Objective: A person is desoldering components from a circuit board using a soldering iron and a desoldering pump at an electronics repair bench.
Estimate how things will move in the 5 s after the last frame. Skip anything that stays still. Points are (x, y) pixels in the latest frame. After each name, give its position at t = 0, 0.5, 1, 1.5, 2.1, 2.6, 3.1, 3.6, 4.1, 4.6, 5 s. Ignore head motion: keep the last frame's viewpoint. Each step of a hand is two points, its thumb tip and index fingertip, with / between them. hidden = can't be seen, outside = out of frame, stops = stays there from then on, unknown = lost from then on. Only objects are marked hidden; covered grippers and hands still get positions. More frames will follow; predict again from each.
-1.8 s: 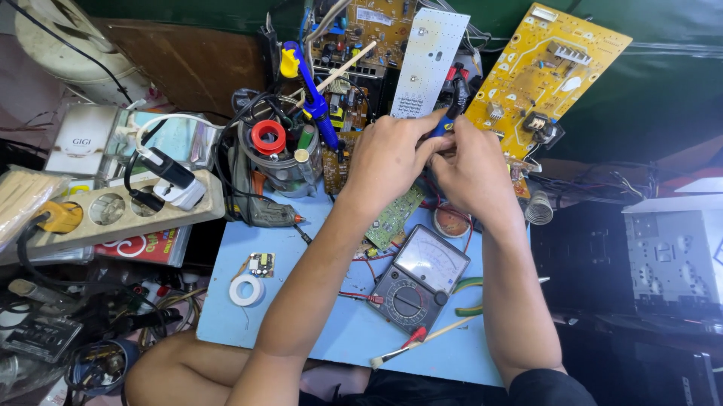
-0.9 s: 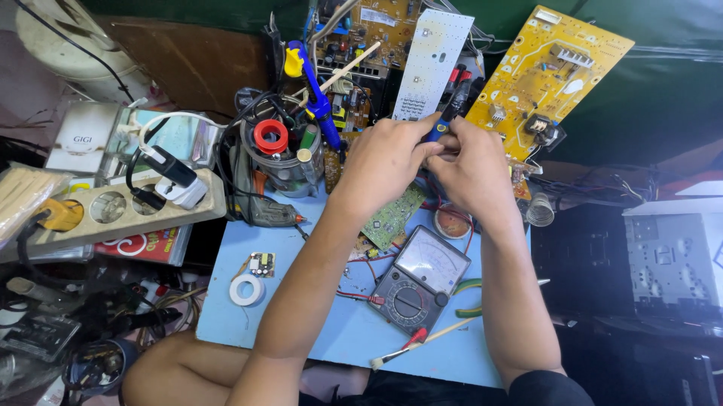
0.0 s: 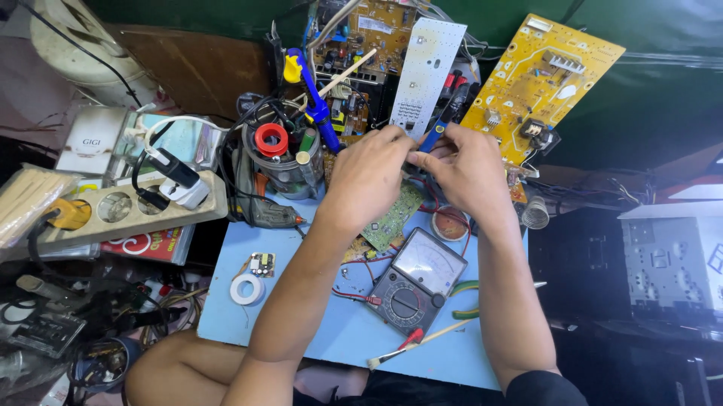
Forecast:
left hand: (399, 169)/(411, 153) (402, 136)/(410, 115) (386, 187)/(375, 163) (377, 186)/(374, 178) (363, 185)/(364, 185) (365, 184)/(364, 184) stops
right hand: (415, 157)/(427, 147) (418, 154)/(429, 143) (415, 155)/(425, 145) (421, 158)/(429, 149) (416, 165)/(421, 152) (411, 163)/(418, 150) (409, 168)/(419, 152) (409, 172)/(416, 156) (405, 173)/(419, 163) (410, 170)/(416, 154) (415, 166)/(421, 150)

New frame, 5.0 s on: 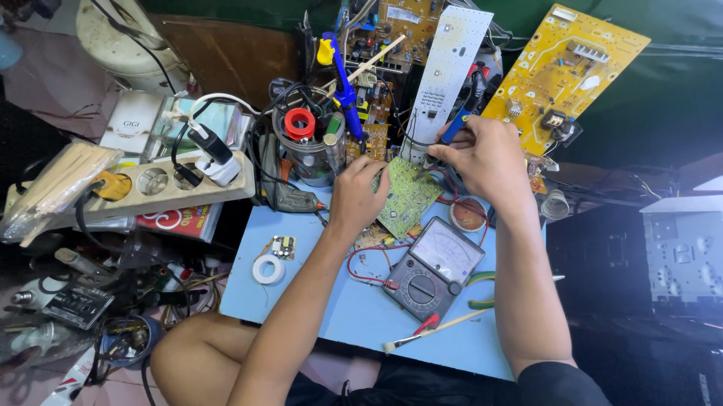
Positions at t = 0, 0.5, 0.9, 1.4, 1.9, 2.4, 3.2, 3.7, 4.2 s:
blue-handled soldering iron: (453, 130) (451, 128) (447, 123) (444, 129) (444, 125) (447, 123) (452, 125) (459, 116) (459, 117)
left hand: (385, 169)/(388, 166) (385, 170)/(388, 166) (386, 170)/(389, 167) (386, 170)/(389, 168) (386, 171)/(389, 168) (450, 125)/(443, 114) (454, 117)/(449, 109) stops
right hand: (438, 153)/(444, 137) (430, 152)/(443, 139) (427, 149)/(433, 129) (445, 109)/(433, 122) (439, 123)/(433, 125) (438, 132)/(433, 126) (443, 138)/(437, 136) (446, 130)/(441, 124) (444, 130)/(439, 126)

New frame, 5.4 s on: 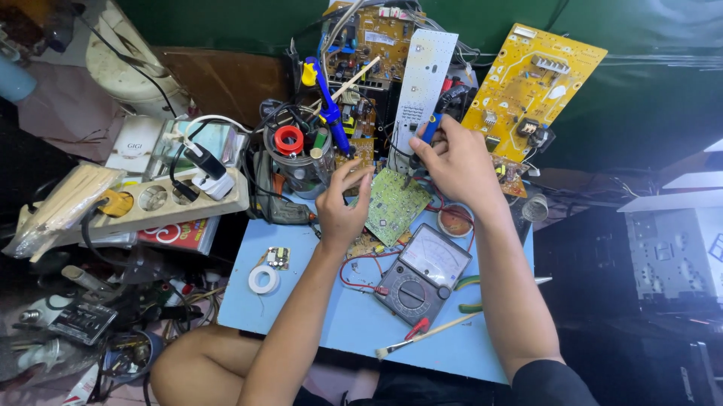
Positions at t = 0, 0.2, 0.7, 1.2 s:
left hand: (367, 176)/(361, 161) (364, 174)/(357, 160) (354, 172)/(357, 162) (373, 182)/(373, 178)

